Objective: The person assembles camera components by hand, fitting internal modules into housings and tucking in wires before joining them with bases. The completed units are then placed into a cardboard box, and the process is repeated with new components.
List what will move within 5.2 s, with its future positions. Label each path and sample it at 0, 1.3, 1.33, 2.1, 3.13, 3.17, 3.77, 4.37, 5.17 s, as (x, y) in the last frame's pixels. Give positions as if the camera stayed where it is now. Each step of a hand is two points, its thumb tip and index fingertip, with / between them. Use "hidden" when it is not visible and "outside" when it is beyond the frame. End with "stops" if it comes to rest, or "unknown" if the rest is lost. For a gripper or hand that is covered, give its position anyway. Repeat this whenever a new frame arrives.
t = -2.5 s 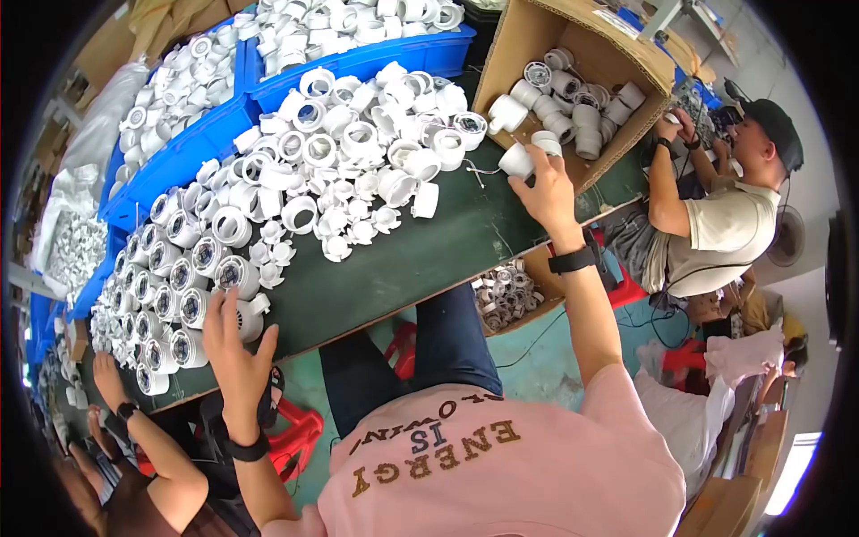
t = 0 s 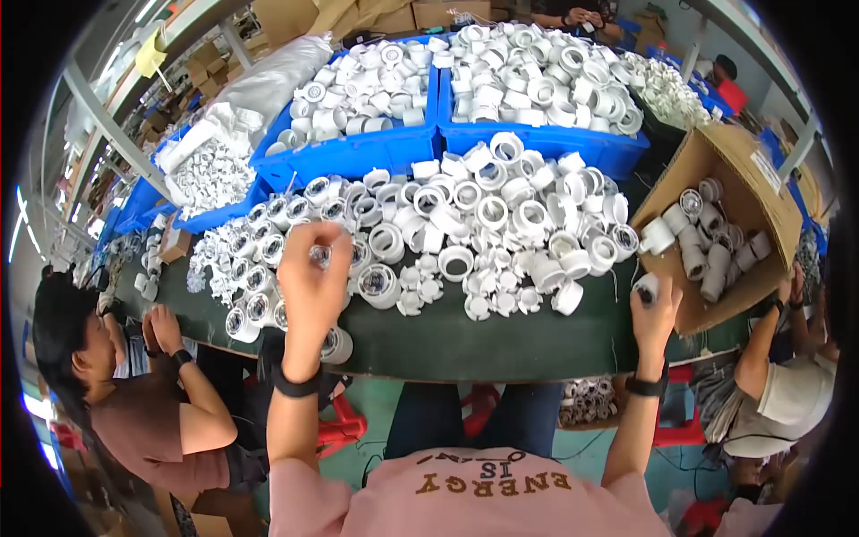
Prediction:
white camera housing with bracket: hidden (487, 372) (485, 377) (484, 409) (338, 338) (338, 336) (343, 326) stops
cylindrical camera module with wire: (647, 289) (554, 376) (543, 380) (513, 414) (337, 336) (336, 334) (335, 322) stops
white assembled camera unit: (656, 236) (656, 236) (656, 236) (656, 236) (659, 244) (657, 250) (473, 357) (352, 379) (185, 257)
left hand: (338, 233)/(334, 227) (492, 331)/(498, 345) (494, 338)/(506, 356) (477, 371)/(497, 392) (330, 332)/(331, 340) (327, 329)/(327, 340) (418, 404)/(411, 388) (337, 400)/(349, 399) (185, 274)/(192, 277)
right hand: (638, 295)/(657, 271) (558, 403)/(570, 323) (541, 414)/(560, 334) (498, 451)/(520, 384) (649, 253)/(670, 227) (649, 258)/(671, 232) (471, 389)/(507, 343) (377, 401)/(375, 372) (485, 385)/(486, 360)

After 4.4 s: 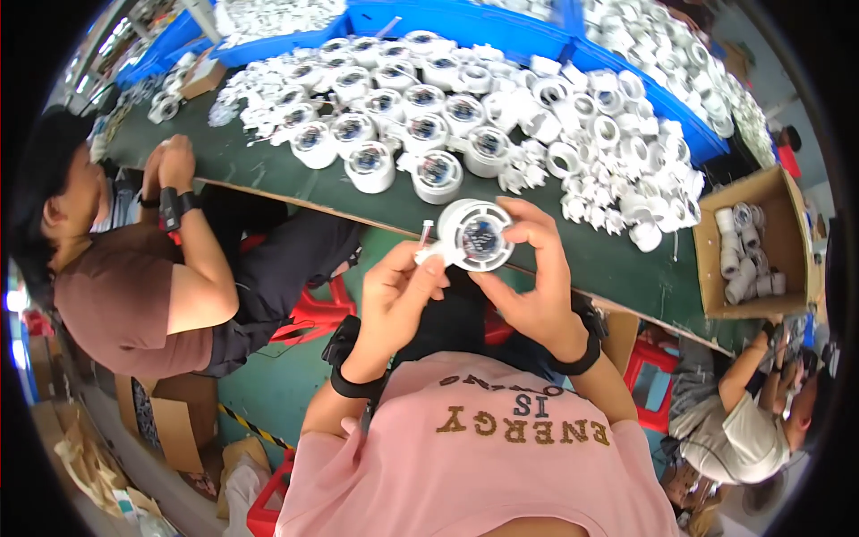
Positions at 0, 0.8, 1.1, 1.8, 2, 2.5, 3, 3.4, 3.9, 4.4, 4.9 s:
white assembled camera unit: (472, 235) (235, 71) (176, 136) hidden hidden hidden hidden hidden hidden hidden hidden
white camera housing with bracket: hidden hidden hidden hidden hidden hidden (448, 10) (613, 37) (628, 278) (611, 303) (596, 307)
cylindrical camera module with wire: hidden hidden hidden hidden hidden (726, 265) (726, 266) (722, 239) (658, 287) (627, 306) (615, 312)
left hand: (435, 259)/(443, 262) (226, 93)/(235, 97) (168, 140)/(169, 140) (200, 62)/(224, 39) (394, 255)/(452, 196) (562, 27)/(559, 27) (437, 21)/(451, 5) (616, 20)/(606, 32) (643, 232)/(638, 257) (630, 262)/(614, 287) (612, 265)/(600, 290)
right hand: (479, 272)/(509, 233) (564, 290)/(574, 264) (563, 292)/(572, 267) (620, 288)/(634, 271) (699, 289)/(712, 283) (715, 263)/(735, 263) (718, 273)/(738, 268) (735, 251)/(731, 237) (652, 324)/(673, 263) (612, 337)/(636, 280) (600, 343)/(624, 294)

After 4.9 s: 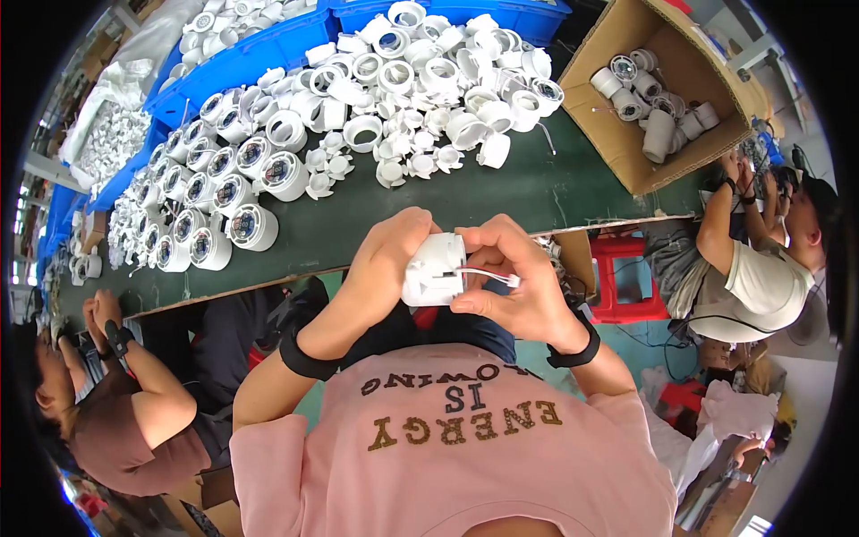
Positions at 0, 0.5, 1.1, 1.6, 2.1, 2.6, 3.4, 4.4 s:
white camera housing with bracket: (432, 270) (293, 276) (295, 214) stops
cylindrical camera module with wire: (459, 263) (296, 276) (290, 213) stops
white assembled camera unit: hidden hidden hidden (594, 112) (577, 117) (546, 107) (380, 212) (309, 279)
cylindrical camera module with wire: hidden hidden hidden (584, 151) (571, 155) (563, 159) (437, 231) (358, 294)
white camera housing with bracket: hidden hidden hidden hidden (283, 29) (371, 80) (324, 332) (261, 276)
left hand: (418, 219)/(434, 248) (286, 272)/(285, 252) (283, 204)/(267, 215) (291, 21)/(285, 8) (285, 41)/(288, 25) (358, 50)/(364, 47) (289, 313)/(329, 304) (231, 269)/(247, 261)
right hand: (454, 306)/(457, 239) (540, 138)/(572, 106) (644, 119)/(663, 126) (606, 108)/(612, 103) (602, 115)/(585, 114) (580, 115)/(553, 86) (403, 249)/(398, 168) (332, 313)/(317, 237)

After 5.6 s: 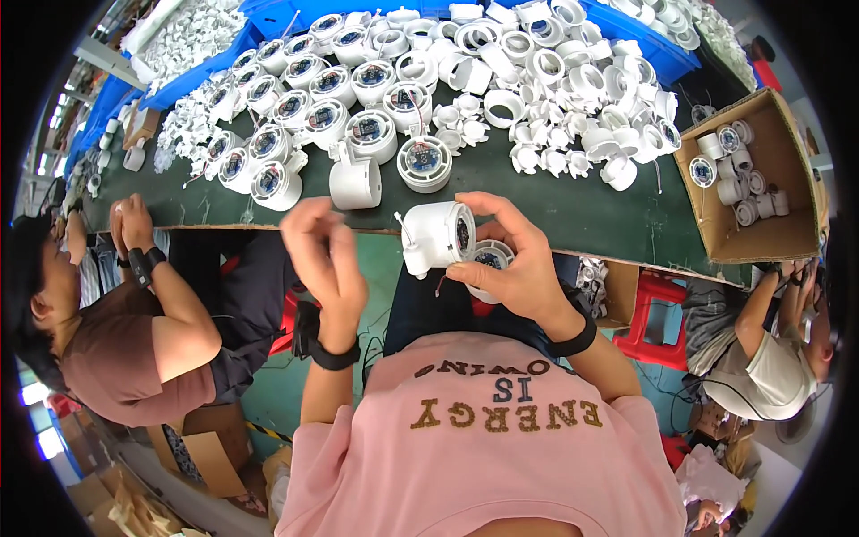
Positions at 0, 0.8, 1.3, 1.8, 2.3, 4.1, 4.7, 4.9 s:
white assembled camera unit: (438, 235) (410, 296) (436, 320) (441, 323) (419, 308) (245, 299) (234, 267) (233, 257)
cylindrical camera module with wire: (490, 268) (484, 297) (493, 297) (492, 301) (481, 303) (372, 297) (407, 297) (412, 296)
left hand: (342, 228)/(327, 202) (419, 306)/(390, 222) (428, 319)/(391, 230) (435, 324)/(407, 234) (411, 315)/(395, 231) (297, 289)/(298, 242) (245, 270)/(246, 240) (239, 263)/(243, 236)
right hand: (450, 275)/(461, 200) (445, 310)/(448, 234) (450, 323)/(459, 240) (449, 331)/(456, 247) (443, 317)/(444, 243) (357, 301)/(331, 246) (391, 295)/(373, 260) (397, 293)/(380, 261)

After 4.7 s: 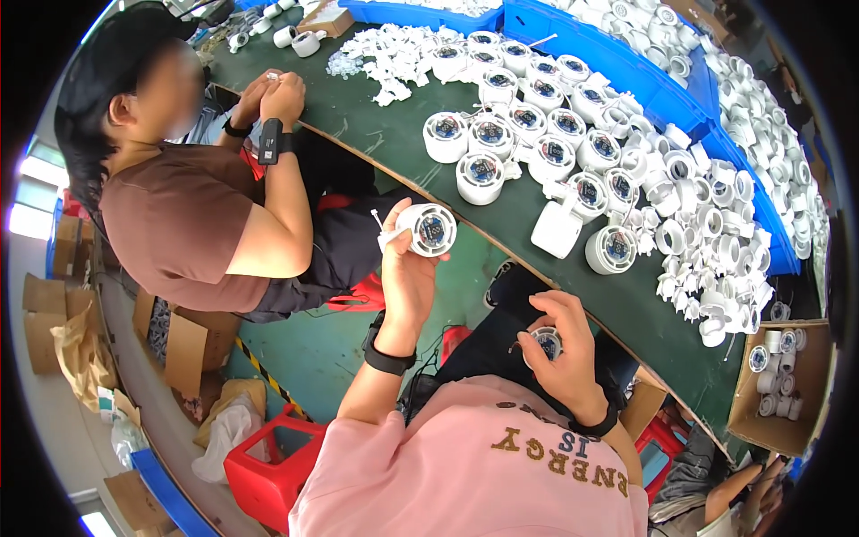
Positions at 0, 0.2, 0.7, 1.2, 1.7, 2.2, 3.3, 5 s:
white assembled camera unit: (427, 230) (419, 217) (413, 202) (406, 192) (409, 187) (401, 157) (408, 125) (408, 125)
cylindrical camera module with wire: (544, 346) (546, 347) (546, 350) (546, 353) (550, 356) (552, 359) (604, 391) (607, 319)
white camera housing with bracket: (557, 228) (557, 228) (557, 228) (557, 228) (557, 228) (557, 228) (599, 309) (583, 310)
left hand: (405, 231)/(411, 202) (395, 219)/(406, 194) (385, 198)/(409, 181) (379, 188)/(408, 177) (381, 183)/(411, 175) (379, 140)/(392, 157) (592, 334)/(593, 265) (416, 171)/(370, 151)

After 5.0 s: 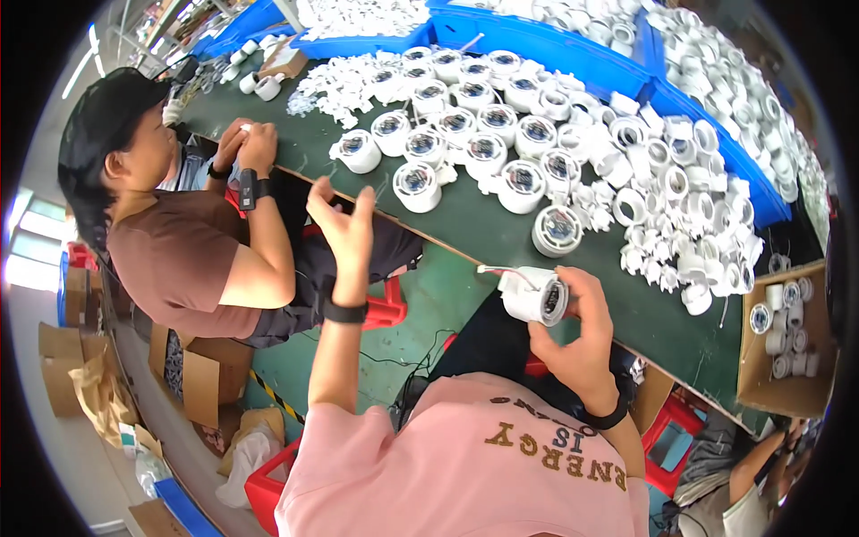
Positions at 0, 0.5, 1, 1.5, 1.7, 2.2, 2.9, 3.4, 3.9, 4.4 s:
white assembled camera unit: (357, 150) (317, 86) hidden hidden hidden hidden hidden hidden hidden hidden
cylindrical camera module with wire: (552, 299) (496, 218) stops
white camera housing with bracket: (529, 294) (495, 222) stops
cylindrical camera module with wire: (761, 318) (761, 318) (761, 318) (757, 311) (762, 320) (758, 318) (756, 306) (690, 371) (675, 384) (463, 223)
white camera housing with bracket: hidden hidden hidden hidden hidden (528, 11) (686, 203) (682, 348) (664, 372) (460, 223)
left hand: (368, 191)/(327, 180) (345, 95)/(305, 81) (306, 78)/(297, 73) (353, 21)/outside (493, 181)/(504, 98) (527, 23)/outside (680, 248)/(701, 172) (695, 327)/(698, 288) (654, 398)/(693, 326) (447, 208)/(456, 197)
right hand: (537, 324)/(560, 271) (506, 261)/(509, 217) (596, 317)/(606, 294) (752, 309)/(774, 315) (752, 318)/(771, 311) (750, 324)/(768, 311) (739, 324)/(771, 302) (677, 388)/(740, 358) (639, 417)/(679, 351) (703, 323)/(727, 302)

